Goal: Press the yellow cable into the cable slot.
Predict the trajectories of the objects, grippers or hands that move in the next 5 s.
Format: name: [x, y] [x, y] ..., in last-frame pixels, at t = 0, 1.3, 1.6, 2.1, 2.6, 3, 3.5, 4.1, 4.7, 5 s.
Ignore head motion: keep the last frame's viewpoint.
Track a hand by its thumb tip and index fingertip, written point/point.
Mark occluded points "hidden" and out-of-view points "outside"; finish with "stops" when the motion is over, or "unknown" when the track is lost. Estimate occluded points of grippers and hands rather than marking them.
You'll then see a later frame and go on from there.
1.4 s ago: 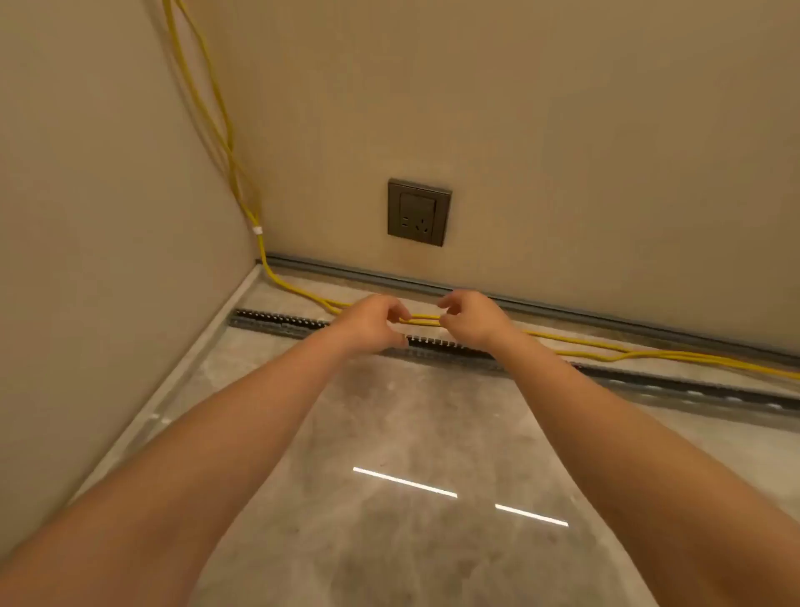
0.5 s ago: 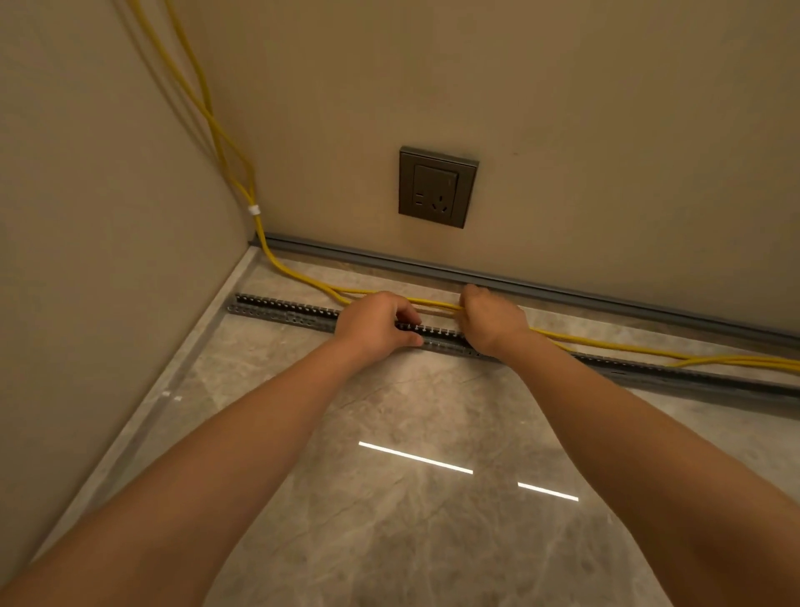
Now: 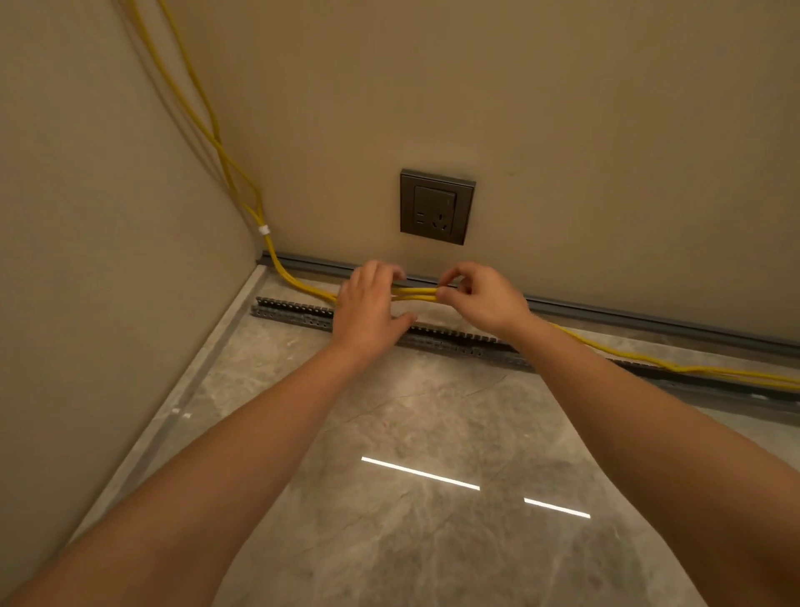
yellow cable: [419, 294] [351, 289] [341, 297] [320, 308] [317, 312] [313, 316] [295, 316] [298, 309] [369, 318] [395, 327]
left hand: [415, 314]/[402, 281] [338, 283]/[323, 298] [311, 293]/[315, 296] [302, 301]/[297, 295] [295, 306]/[297, 304] [288, 312]/[301, 305] [268, 320]/[274, 305] [273, 321]/[270, 294] [359, 324]/[350, 298] [372, 321]/[375, 315]
right hand: [434, 287]/[437, 288] [336, 289]/[339, 286] [358, 298]/[353, 288] [335, 307]/[330, 303] [341, 311]/[333, 311] [346, 318]/[336, 319] [326, 321]/[315, 314] [333, 315]/[331, 304] [372, 331]/[367, 304] [411, 329]/[413, 314]

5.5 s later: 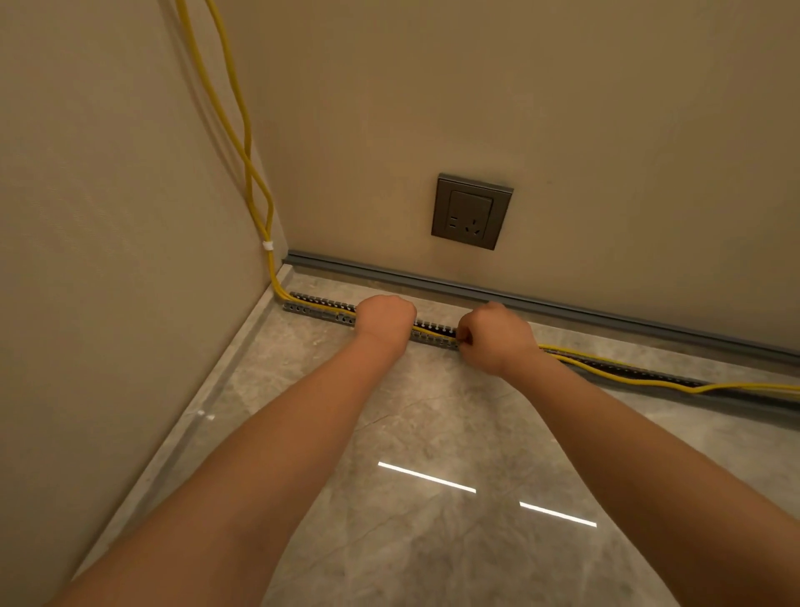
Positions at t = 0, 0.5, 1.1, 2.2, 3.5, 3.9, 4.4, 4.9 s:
yellow cable: [434, 334] [572, 358] [502, 351] [579, 373] [661, 398] [562, 375] [586, 383] [576, 379]
left hand: [386, 321]/[396, 317] [438, 335]/[444, 337] [457, 333]/[465, 332] [528, 353]/[533, 354] [608, 375]/[610, 375] [611, 384]/[613, 384] [682, 397]/[681, 396] [693, 401]/[697, 401]
right hand: [465, 337]/[458, 334] [490, 344]/[473, 337] [540, 358]/[529, 356] [620, 376]/[610, 374] [703, 398]/[675, 390] [710, 411]/[684, 397] [752, 419]/[726, 405] [769, 422]/[768, 423]

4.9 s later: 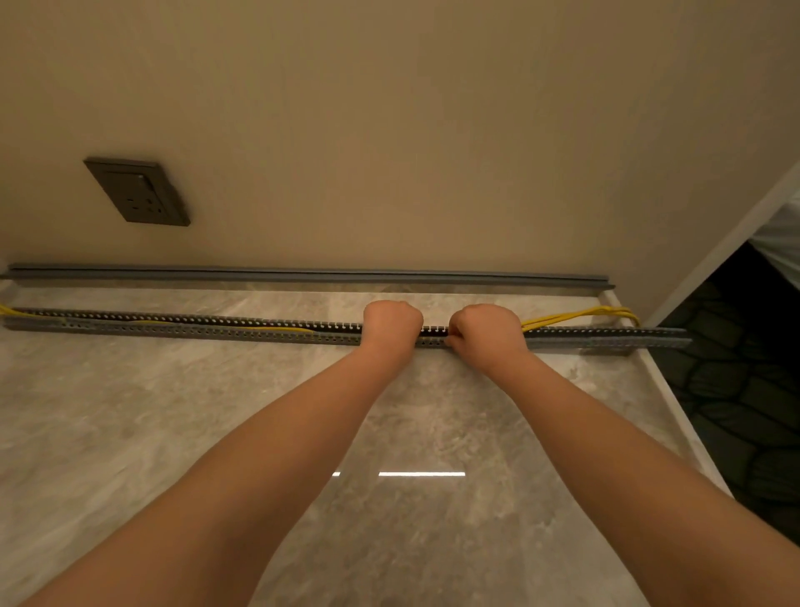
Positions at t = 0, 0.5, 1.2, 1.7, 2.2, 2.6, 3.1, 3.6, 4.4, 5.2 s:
yellow cable: [285, 330] [279, 330] [287, 329] [296, 331] [313, 332] [313, 333] [326, 331] [326, 318] [320, 319] [436, 325]
left hand: [390, 327]/[401, 327] [433, 331]/[435, 333] [438, 331]/[456, 340] [515, 335]/[509, 333] [515, 329]/[532, 336] [528, 333]/[534, 338] [561, 323]/[575, 331] [552, 321]/[570, 326] [550, 320]/[558, 323] [588, 315]/[595, 317]
right hand: [450, 331]/[457, 333] [483, 336]/[465, 330] [522, 332]/[513, 328] [538, 333]/[521, 327] [575, 340]/[569, 324] [575, 333]/[575, 330] [588, 341]/[607, 337] [595, 333]/[609, 321] [596, 317]/[604, 314] [631, 303]/[635, 328]

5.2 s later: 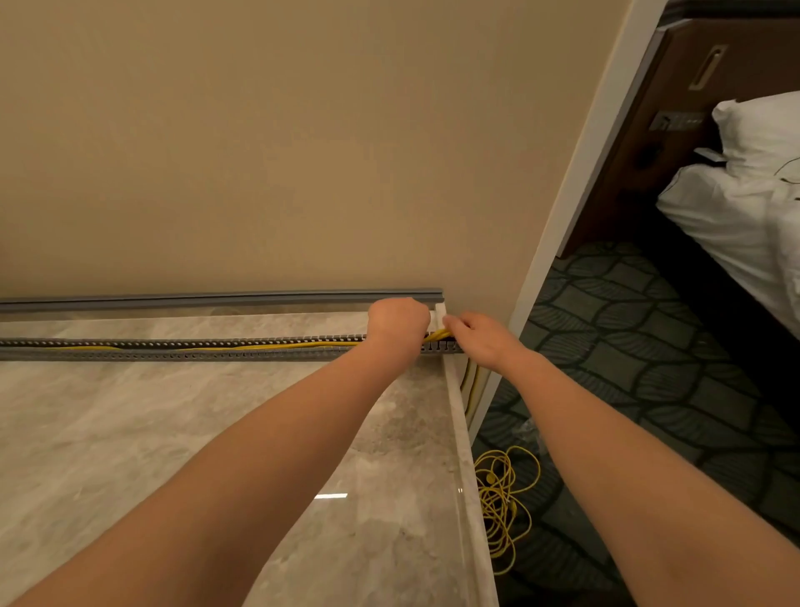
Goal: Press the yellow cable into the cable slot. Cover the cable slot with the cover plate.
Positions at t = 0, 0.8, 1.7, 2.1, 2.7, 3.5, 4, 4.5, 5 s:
yellow cable: [238, 348] [265, 353] [257, 345] stops
long grey cover plate: [169, 300] [169, 300] [169, 300] [188, 306] [193, 317] [198, 330] stops
left hand: [395, 331]/[404, 332] [404, 336]/[408, 334] [425, 321]/[393, 331] [385, 299]/[392, 287] [405, 308]/[409, 306] [437, 316]/[441, 319] [438, 325]/[444, 325] [449, 338]/[453, 330] [447, 339]/[451, 323]
right hand: [444, 316]/[452, 341] [449, 332]/[471, 334] [449, 318]/[444, 328] [437, 304]/[433, 294] [442, 315]/[438, 301] [471, 343]/[464, 319] [476, 351]/[471, 334] [481, 347]/[477, 340] [484, 342]/[477, 340]

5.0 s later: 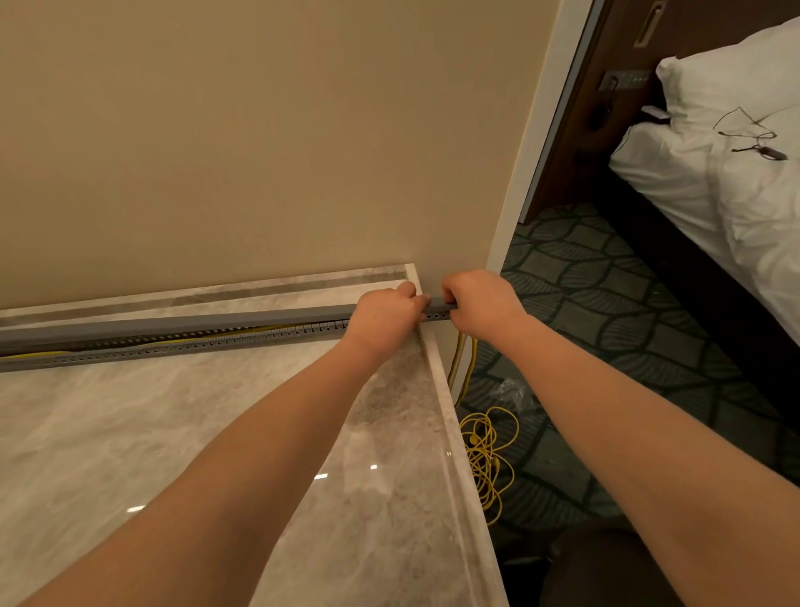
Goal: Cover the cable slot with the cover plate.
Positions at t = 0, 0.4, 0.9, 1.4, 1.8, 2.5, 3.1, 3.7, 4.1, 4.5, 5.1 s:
long grey cover plate: [156, 327] [154, 329] [159, 330] [192, 327] [177, 329] [82, 342] stops
left hand: [423, 306]/[424, 290] [414, 307]/[420, 301] [422, 311]/[412, 299] [419, 315]/[412, 308] [418, 317]/[415, 307] [345, 320]/[350, 286] [200, 336]/[198, 295] [22, 368]/[30, 328] outside outside outside
right hand: [459, 305]/[451, 304] [448, 317]/[442, 299] [433, 330]/[439, 322] [437, 320]/[438, 320] [442, 321]/[434, 309] [385, 321]/[371, 287] [248, 332]/[244, 301] [69, 363]/[73, 323] outside outside outside

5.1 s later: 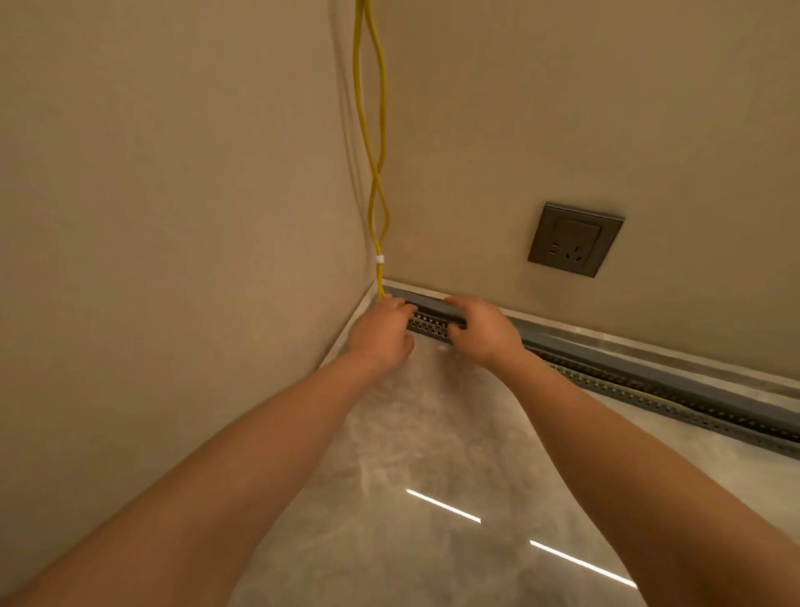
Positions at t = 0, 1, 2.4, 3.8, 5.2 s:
grey slotted cable duct: [612, 388] [592, 387] [627, 402] [626, 403] [626, 391]
long grey cover plate: [612, 364] [593, 359] [616, 378] [615, 381] [621, 372]
left hand: [409, 331]/[413, 298] [375, 309]/[388, 285] [384, 310]/[393, 306] [372, 332]/[375, 328] [401, 325]/[395, 311]
right hand: [451, 324]/[446, 297] [419, 304]/[412, 299] [405, 320]/[413, 319] [418, 326]/[421, 319] [411, 325]/[422, 328]

